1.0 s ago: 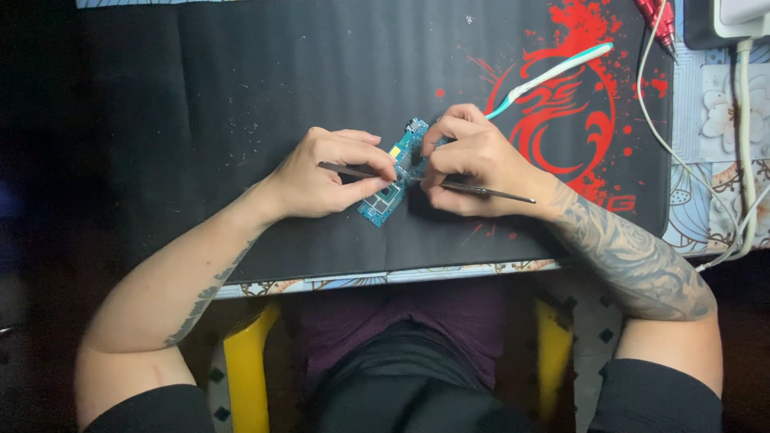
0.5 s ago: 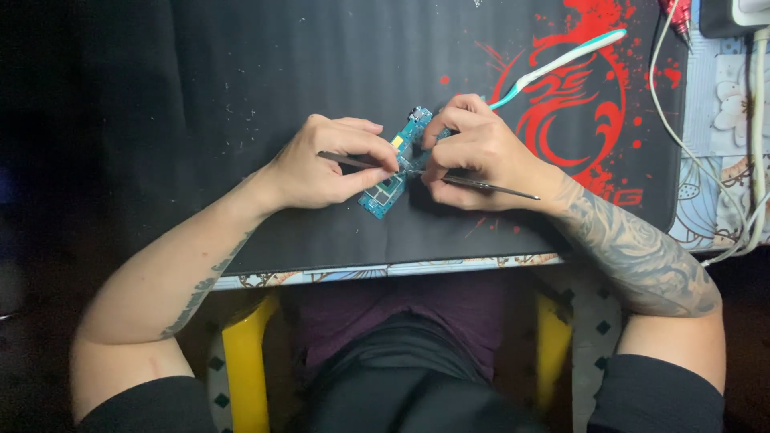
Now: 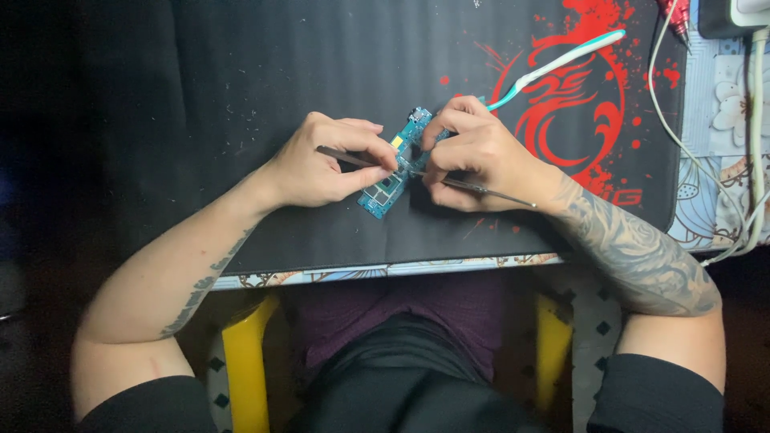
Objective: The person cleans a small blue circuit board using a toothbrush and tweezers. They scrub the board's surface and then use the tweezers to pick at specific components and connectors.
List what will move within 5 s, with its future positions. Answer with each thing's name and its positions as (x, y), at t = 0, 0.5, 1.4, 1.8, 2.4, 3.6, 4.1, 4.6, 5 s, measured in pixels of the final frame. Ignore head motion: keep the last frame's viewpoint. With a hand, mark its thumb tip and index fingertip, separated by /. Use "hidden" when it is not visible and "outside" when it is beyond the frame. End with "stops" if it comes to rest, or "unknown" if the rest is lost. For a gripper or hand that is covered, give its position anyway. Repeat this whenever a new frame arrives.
thin metal scraper tool: (476, 189) (476, 191) (474, 189) (474, 189) (476, 191) (469, 188) (477, 188) (516, 148) (492, 167)
left hand: (387, 169)/(396, 170) (387, 169)/(396, 170) (386, 170)/(397, 169) (385, 171)/(396, 171) (386, 171)/(397, 171) (387, 171)/(396, 171) (385, 172)/(397, 172) (390, 153)/(388, 156) (387, 154)/(396, 160)
right hand: (423, 178)/(439, 190) (420, 183)/(439, 192) (422, 179)/(439, 188) (424, 177)/(442, 189) (425, 178)/(444, 189) (419, 176)/(434, 182) (423, 174)/(447, 178) (458, 138)/(479, 143) (432, 165)/(459, 172)

